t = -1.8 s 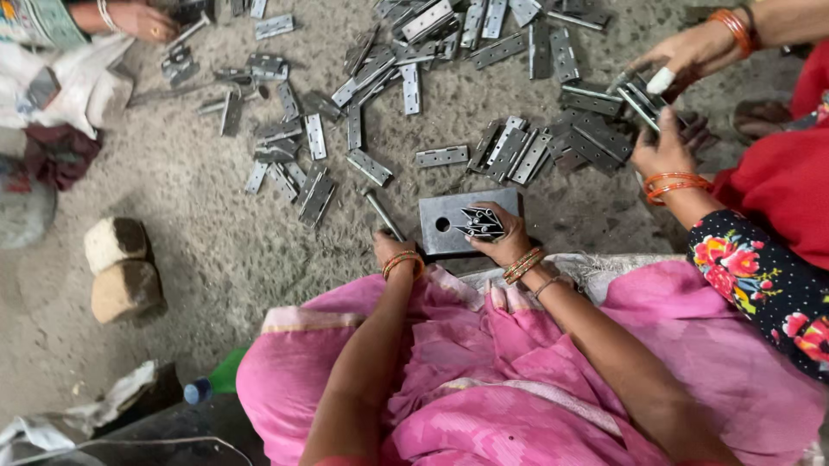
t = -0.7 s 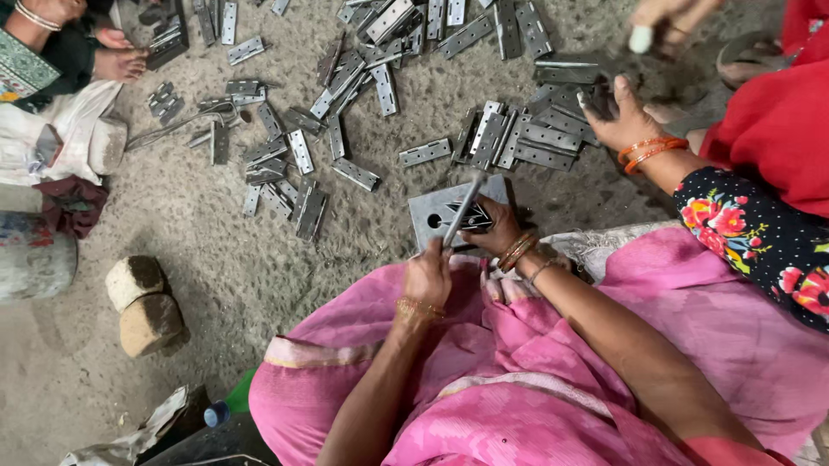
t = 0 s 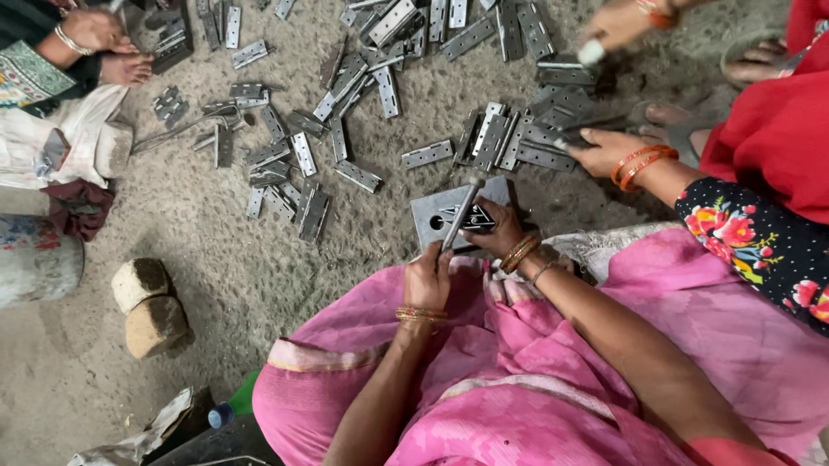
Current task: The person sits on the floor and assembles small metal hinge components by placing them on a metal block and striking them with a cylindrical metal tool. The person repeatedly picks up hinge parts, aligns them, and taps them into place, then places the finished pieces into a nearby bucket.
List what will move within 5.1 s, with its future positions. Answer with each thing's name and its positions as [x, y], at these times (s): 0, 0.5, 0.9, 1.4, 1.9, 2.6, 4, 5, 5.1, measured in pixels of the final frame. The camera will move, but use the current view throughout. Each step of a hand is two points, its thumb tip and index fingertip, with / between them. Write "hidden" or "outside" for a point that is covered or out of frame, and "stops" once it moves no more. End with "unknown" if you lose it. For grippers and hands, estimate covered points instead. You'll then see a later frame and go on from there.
cylindrical metal striking rod: [461, 217] [461, 219] [467, 217] [455, 218] [441, 216] [462, 216] [364, 215] [343, 257] [343, 257]
left hand: [447, 248]/[444, 238] [449, 256]/[447, 244] [454, 258]/[451, 240] [445, 260]/[443, 239] [437, 258]/[434, 238] [452, 249]/[447, 235] [393, 227]/[383, 215] [465, 219]/[455, 193] [466, 225]/[455, 197]

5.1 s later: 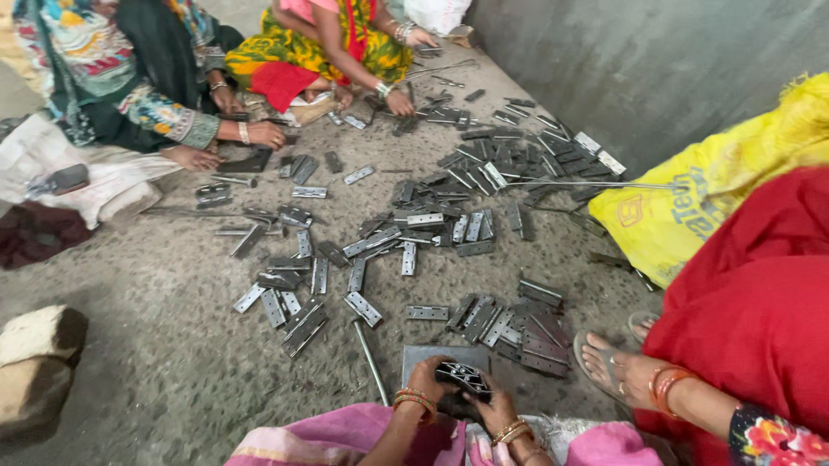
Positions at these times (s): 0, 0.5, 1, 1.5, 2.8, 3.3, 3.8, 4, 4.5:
stack of metal hinges: [464, 381] [447, 391] [449, 396] stops
left hand: [455, 388]/[452, 360] [441, 401]/[444, 373] [438, 396]/[444, 374] [427, 392]/[442, 370] [427, 391]/[442, 370] [426, 384]/[440, 369] [426, 386]/[445, 368] [425, 384]/[443, 366] [441, 400]/[444, 381]
right hand: [461, 392]/[470, 364] [445, 405]/[452, 375] [443, 411]/[448, 377] [440, 411]/[448, 374] [446, 406]/[445, 377] [445, 406]/[447, 375] [446, 404]/[452, 373] [451, 400]/[455, 374] [454, 403]/[457, 378]

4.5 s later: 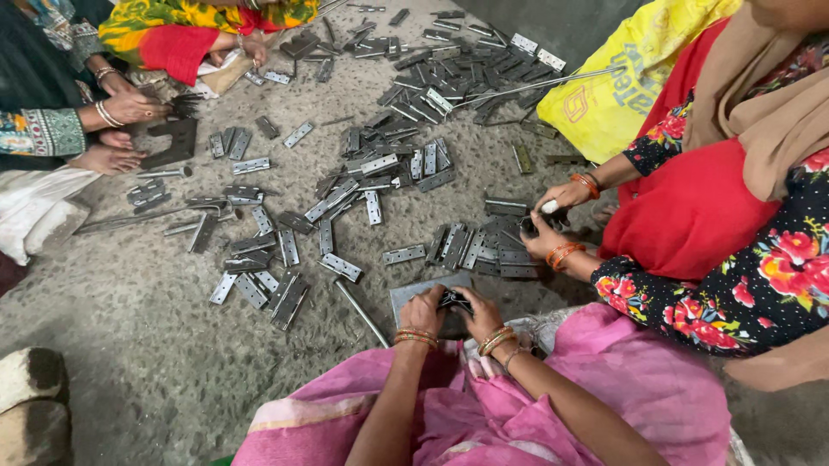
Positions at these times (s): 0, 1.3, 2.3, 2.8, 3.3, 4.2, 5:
stack of metal hinges: [453, 302] [423, 309] [137, 377] outside stops
small bunch of metal hinges: hidden [462, 307] [465, 300] [467, 293] [475, 303] [452, 284] outside
left hand: [443, 309]/[441, 292] [414, 302]/[397, 306] [100, 422]/[116, 377] [58, 464]/[83, 434] [381, 261]/[373, 258] [455, 310]/[454, 283] outside
right hand: [455, 307]/[452, 285] [461, 308]/[455, 282] [458, 301]/[454, 275] [459, 291]/[458, 268] [464, 301]/[466, 276] [487, 262]/[479, 235] [485, 268]/[488, 256]

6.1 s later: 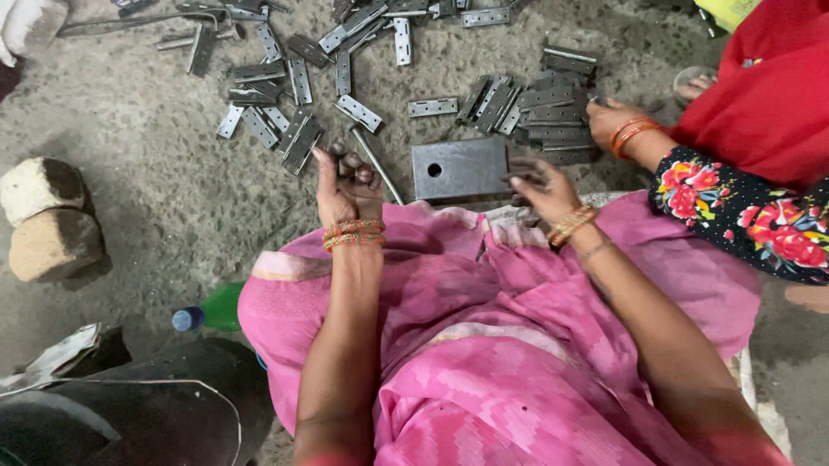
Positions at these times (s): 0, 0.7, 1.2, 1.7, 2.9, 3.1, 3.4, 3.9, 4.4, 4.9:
stack of metal hinges: [560, 137] [560, 137] [560, 137] [560, 137] [583, 126] [589, 120] [593, 115] [579, 119] [571, 128] [578, 125]
left hand: [315, 155]/[339, 156] [331, 156]/[356, 162] [359, 155]/[376, 162] [412, 157]/[422, 164] [588, 77]/[534, 63] [586, 87]/[539, 67] [584, 88]/[540, 68] [577, 127]/[555, 124] [580, 139]/[559, 135] [587, 141]/[551, 122]
right hand: [511, 180]/[512, 159] [420, 244]/[406, 232] [427, 258]/[413, 249] [514, 203]/[510, 192] [561, 150]/[582, 138] [562, 148]/[578, 139] [565, 146]/[584, 136] [578, 129]/[589, 136] [574, 151]/[586, 151] [585, 136]/[627, 135]

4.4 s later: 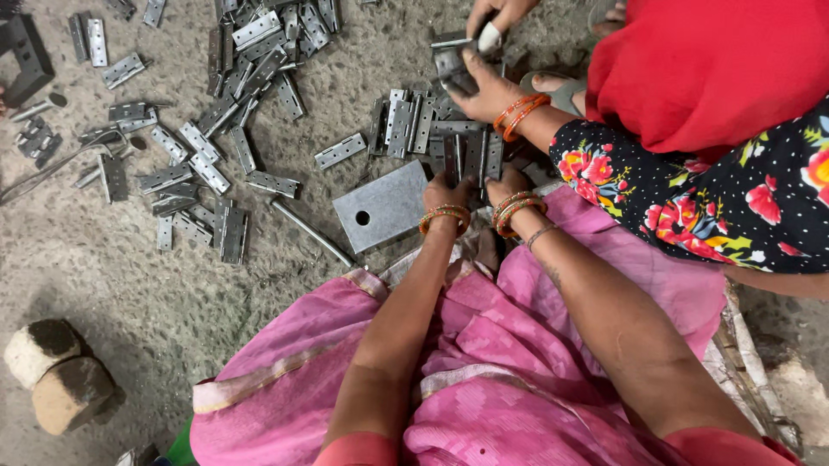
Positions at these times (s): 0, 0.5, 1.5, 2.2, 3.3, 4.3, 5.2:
stack of metal hinges: [466, 155] [472, 151] [477, 152] [452, 161] [409, 209] stops
left hand: [478, 167]/[458, 166] [487, 164]/[446, 154] [486, 161]/[455, 138] [459, 178]/[440, 163] [410, 217]/[402, 196] [317, 236]/[309, 231] [324, 228]/[329, 231]
right hand: [483, 173]/[498, 165] [487, 155]/[534, 136] [495, 160]/[502, 157] [463, 166]/[468, 168] [424, 214]/[408, 193] [401, 213]/[403, 202] [398, 216]/[403, 205]

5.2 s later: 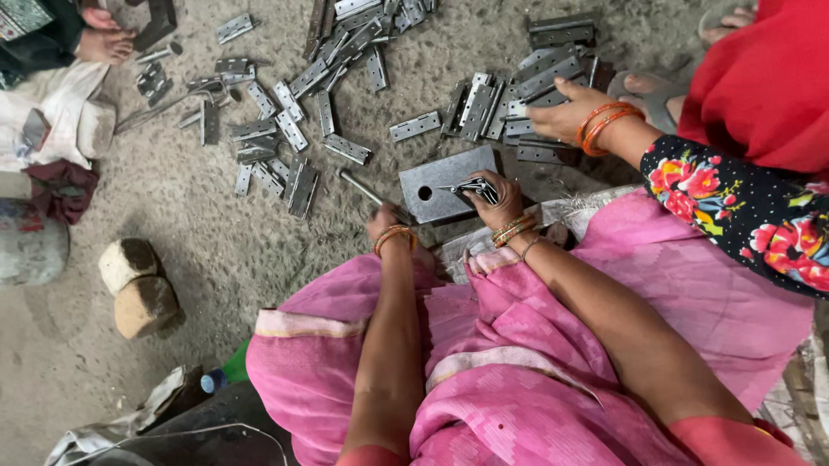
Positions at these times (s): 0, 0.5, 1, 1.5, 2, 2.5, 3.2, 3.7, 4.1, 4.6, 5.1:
cylindrical metal striking rod: [370, 195] [384, 184] [449, 185] [468, 196] [482, 191] [473, 190] [479, 189] [469, 187] [364, 216] [375, 207] [375, 207]
left hand: [387, 192]/[391, 196] [412, 221]/[420, 223] [444, 235]/[440, 221] [458, 234]/[451, 219] [463, 231]/[457, 217] [460, 232]/[454, 218] [460, 231]/[453, 210] [458, 223]/[447, 203] [368, 212]/[375, 206] [449, 206]/[435, 169] [457, 190]/[454, 185]
right hand: [462, 189]/[469, 179] [464, 192]/[471, 181] [466, 192]/[474, 178] [467, 193]/[475, 176] [466, 193]/[472, 178] [468, 193]/[471, 179] [472, 193]/[475, 177] [471, 192]/[474, 178] [466, 193]/[470, 182] [467, 198]/[468, 178] [469, 194]/[505, 202]

